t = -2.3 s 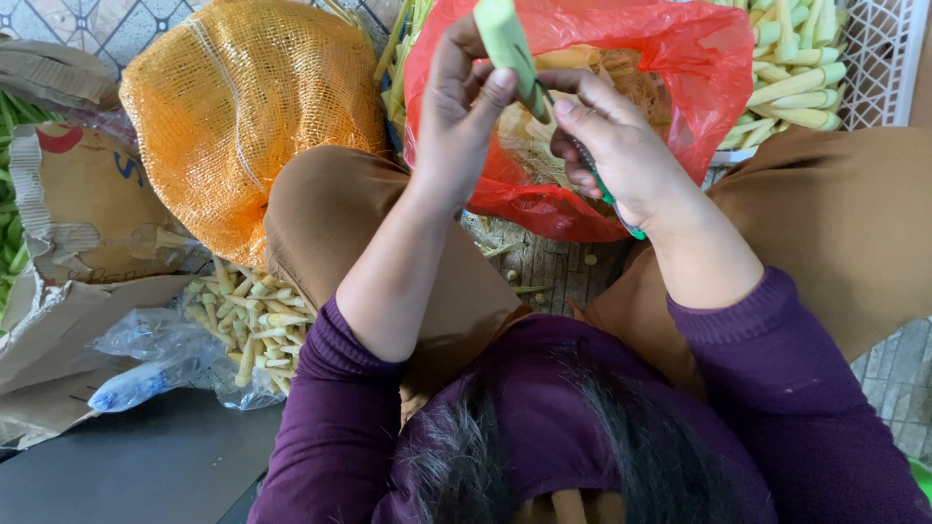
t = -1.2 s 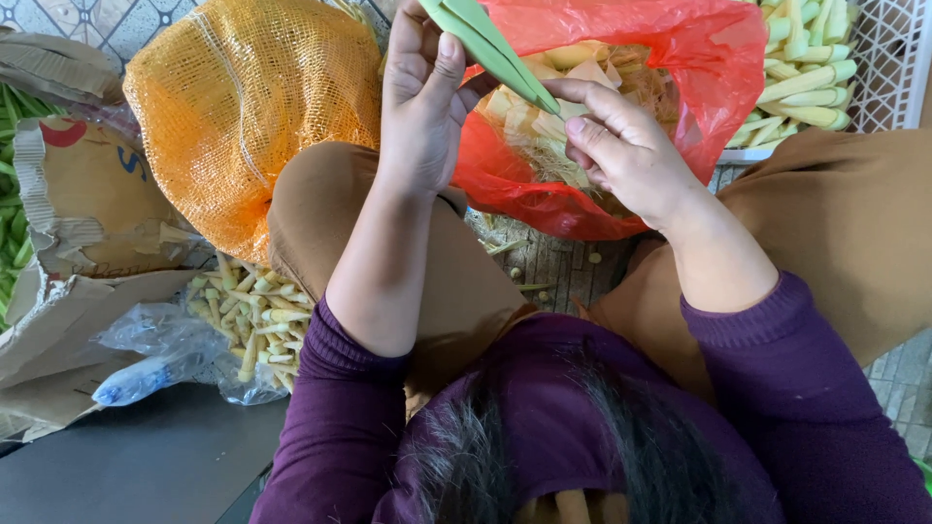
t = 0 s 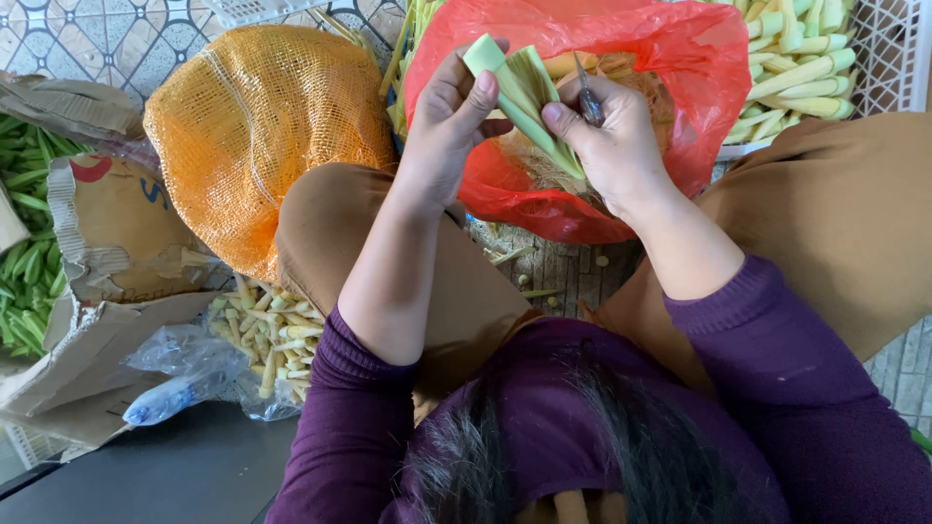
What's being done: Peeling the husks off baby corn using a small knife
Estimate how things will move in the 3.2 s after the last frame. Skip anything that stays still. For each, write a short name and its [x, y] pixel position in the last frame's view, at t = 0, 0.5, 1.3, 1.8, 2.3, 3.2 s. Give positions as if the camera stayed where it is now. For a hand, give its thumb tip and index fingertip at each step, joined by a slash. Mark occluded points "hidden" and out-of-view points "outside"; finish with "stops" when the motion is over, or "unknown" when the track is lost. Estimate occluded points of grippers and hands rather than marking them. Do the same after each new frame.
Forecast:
baby corn ear: [515, 102] [534, 103] [502, 57] [547, 86] [501, 73] [511, 90]
small knife with green and grey handle: [588, 99] [591, 106] [593, 81] [599, 79] [605, 80] [582, 108]
left hand: [491, 77]/[505, 49] [510, 107]/[527, 65] [473, 57]/[465, 17] [537, 91]/[542, 56] [468, 55]/[481, 23] [481, 69]/[490, 31]
right hand: [543, 108]/[552, 116] [567, 116]/[585, 133] [551, 99]/[543, 64] [565, 92]/[565, 106] [570, 86]/[567, 53] [539, 116]/[546, 124]

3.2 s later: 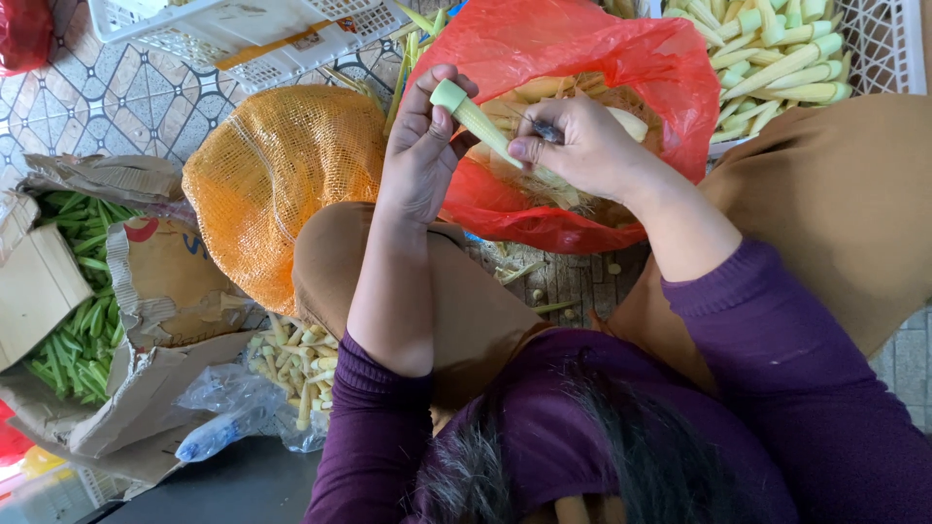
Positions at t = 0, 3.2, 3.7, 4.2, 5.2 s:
baby corn ear: hidden hidden hidden [216, 278] [503, 125]
left hand: [446, 109]/[452, 76] [280, 238]/[276, 228] [305, 233]/[304, 239] [212, 286]/[205, 289] [508, 139]/[504, 121]

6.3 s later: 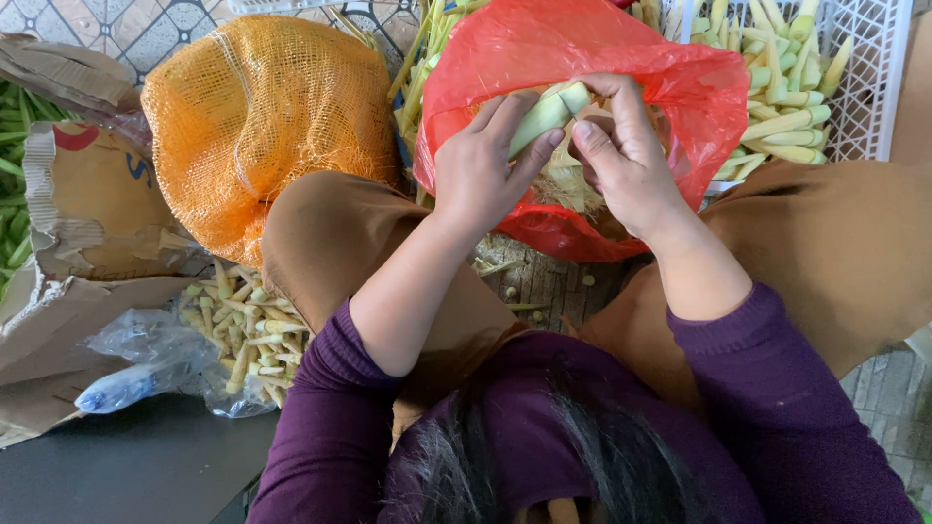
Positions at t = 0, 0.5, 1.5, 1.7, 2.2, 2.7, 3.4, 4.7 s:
baby corn ear: [539, 121] [537, 145] [532, 152] [538, 149] [514, 165] [507, 146] [516, 136] [537, 117]
small knife with green and grey handle: [575, 122] [605, 198] [611, 125] [612, 125] [680, 121] hidden hidden [566, 127]
left hand: [558, 133]/[538, 100] [551, 150]/[545, 158] [523, 111]/[553, 133] [531, 120]/[545, 122] [515, 121]/[540, 143] [515, 116]/[534, 126] [512, 119]/[534, 130] [525, 121]/[544, 117]
right hand: [577, 122]/[574, 94] [571, 131]/[566, 130] [571, 109]/[581, 121] [576, 107]/[582, 117] [640, 81]/[651, 95] [569, 128]/[563, 83] [562, 142]/[542, 119] [568, 130]/[550, 84]

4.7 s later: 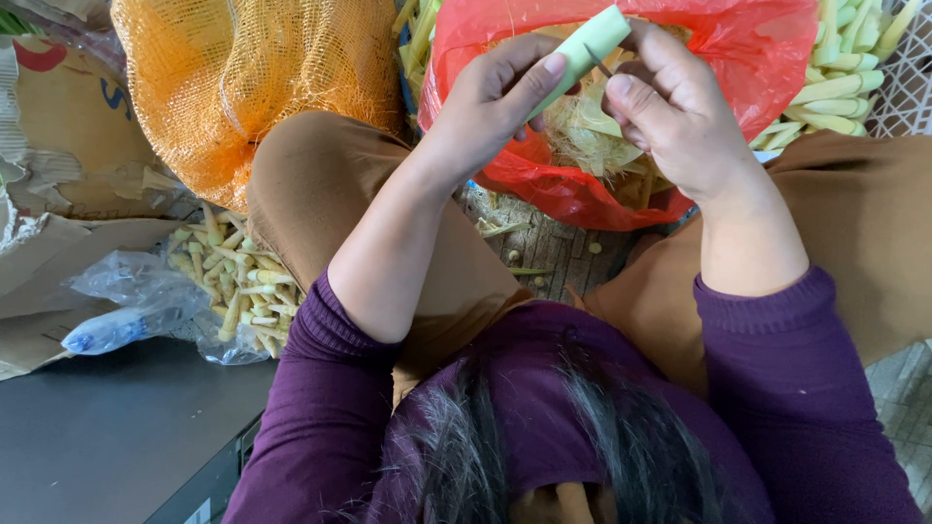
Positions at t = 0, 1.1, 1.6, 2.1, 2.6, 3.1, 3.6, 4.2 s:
baby corn ear: [574, 61] [575, 55] [577, 50] [574, 54] [576, 54] [549, 46] [576, 46] [566, 30]
small knife with green and grey handle: [607, 76] [616, 71] [616, 66] [617, 69] [625, 80] [655, 131] [630, 130] [624, 133]
left hand: [560, 66]/[581, 62] [577, 77]/[568, 49] [565, 59]/[578, 52] [576, 72]/[575, 39] [582, 83]/[559, 49] [550, 36]/[565, 24] [579, 56]/[571, 21] [572, 42]/outside
right hand: [611, 80]/[592, 21] [615, 73]/[599, 29] [619, 73]/[603, 28] [616, 75]/[599, 33] [622, 73]/[600, 38] [629, 93]/[602, 52] [614, 69]/[588, 36] [602, 77]/[581, 44]

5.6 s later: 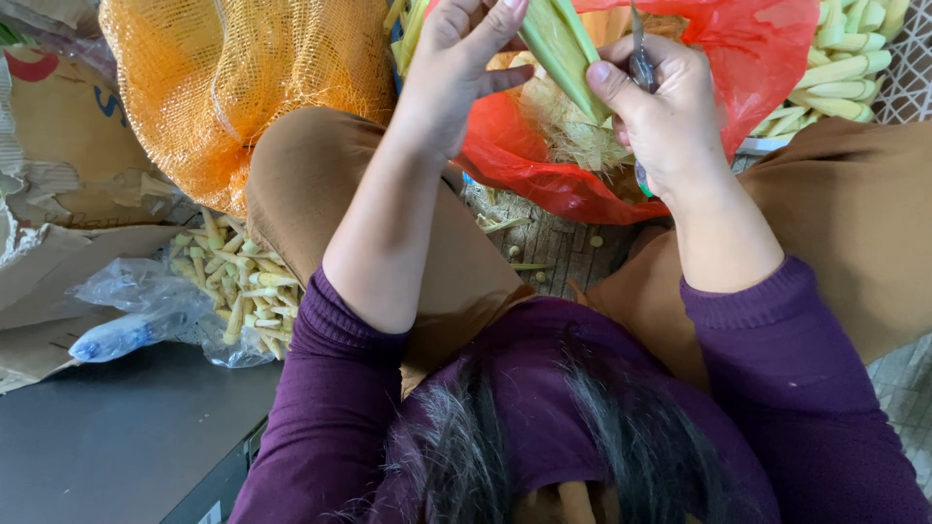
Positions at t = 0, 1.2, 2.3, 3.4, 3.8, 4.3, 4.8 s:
baby corn ear: [553, 41] [577, 36] [582, 22] [585, 39] [587, 54] [591, 40] [584, 53]
small knife with green and grey handle: [641, 73] [639, 64] [655, 57] [647, 53] [708, 19] [677, 66] [649, 52]
left hand: [519, 4]/[526, 5] [550, 25]/outside [553, 4]/outside [570, 23]/outside [569, 36]/[593, 2] [542, 4]/outside [568, 32]/outside
right hand: [587, 68]/[598, 72] [583, 83]/[599, 37] [615, 73]/[608, 50] [597, 67]/[602, 55] [650, 18]/[657, 27] [636, 45]/[606, 36] [607, 69]/[608, 67]

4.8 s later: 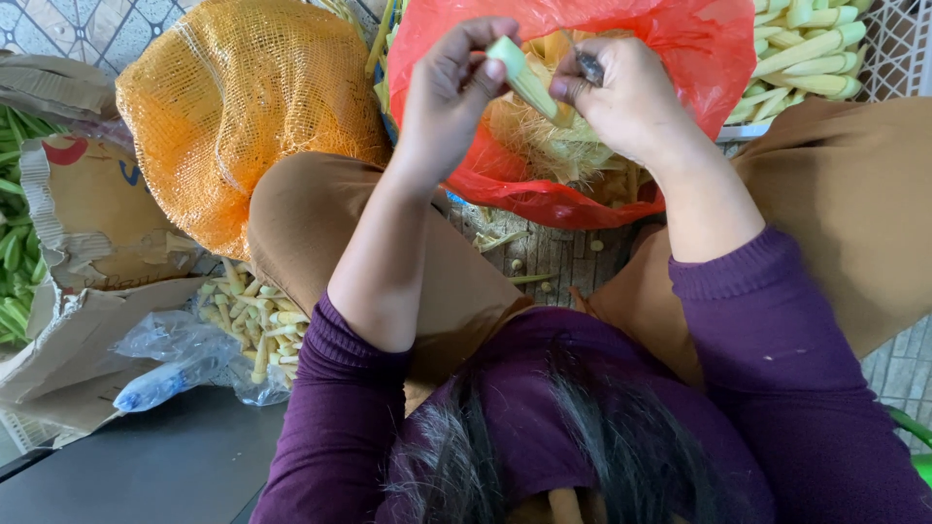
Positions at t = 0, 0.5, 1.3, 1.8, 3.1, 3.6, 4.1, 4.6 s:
baby corn ear: [523, 79] [515, 71] [509, 59] [501, 58] [492, 60] [481, 41] [492, 47] [521, 84]
small knife with green and grey handle: [590, 67] [615, 74] [618, 66] [588, 82] [593, 78] [625, 47] [631, 42] [605, 59]
left hand: [503, 63]/[513, 30] [480, 52]/[491, 12] [467, 43]/[476, 10] [455, 35]/[466, 10] [440, 27]/[459, 11] [420, 10]/[430, 8] [438, 20]/[439, 26] [475, 40]/[471, 57]
right hand: [554, 87]/[554, 86] [576, 92]/[580, 57] [584, 77]/[576, 54] [534, 96]/[554, 103] [552, 85]/[531, 78] [575, 77]/[577, 62] [585, 44]/[593, 58] [563, 54]/[571, 64]

